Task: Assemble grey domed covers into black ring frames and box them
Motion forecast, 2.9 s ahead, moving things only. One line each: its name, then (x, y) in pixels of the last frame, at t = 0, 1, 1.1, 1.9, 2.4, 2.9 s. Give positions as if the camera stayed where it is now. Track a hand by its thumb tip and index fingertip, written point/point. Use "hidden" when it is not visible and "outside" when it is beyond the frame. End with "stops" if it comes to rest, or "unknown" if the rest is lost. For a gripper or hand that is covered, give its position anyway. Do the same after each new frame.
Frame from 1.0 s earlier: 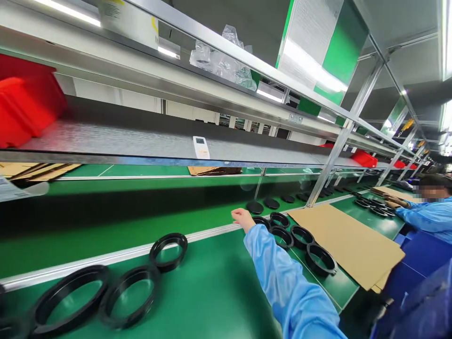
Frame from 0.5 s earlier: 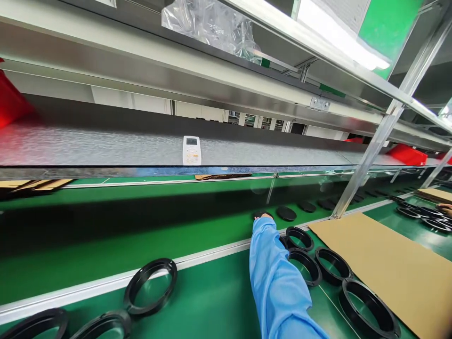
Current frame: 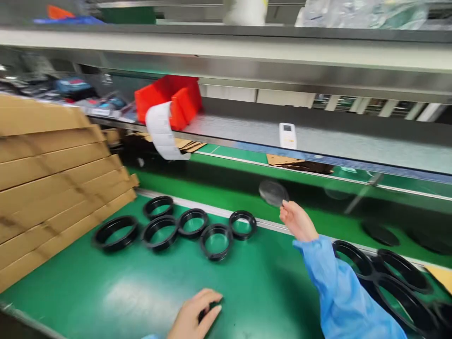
grey domed vent cover: (273, 193) (199, 318) (202, 318) (205, 309) (198, 302) (223, 272)
left hand: (216, 308)/(220, 296) (167, 297)/(201, 291) (171, 295)/(207, 290) (175, 283)/(206, 281) (167, 276)/(199, 271) (204, 244)/(196, 243)
right hand: (279, 199)/(280, 207) (210, 299)/(201, 291) (212, 294)/(202, 295) (223, 280)/(205, 279) (209, 317)/(199, 278) (216, 304)/(221, 245)

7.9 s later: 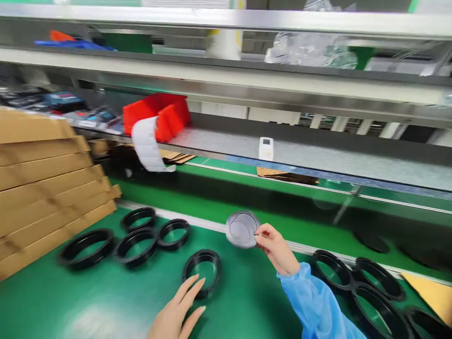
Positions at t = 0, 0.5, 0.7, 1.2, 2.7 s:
grey domed vent cover: (242, 230) outside outside outside outside
black ring frame: (202, 273) (196, 287) stops
left hand: (194, 312)/(198, 288) outside/(112, 320) outside/(112, 325) outside (113, 328)/(165, 312)
right hand: (255, 235)/(258, 235) outside outside outside/(144, 334) outside/(131, 336)

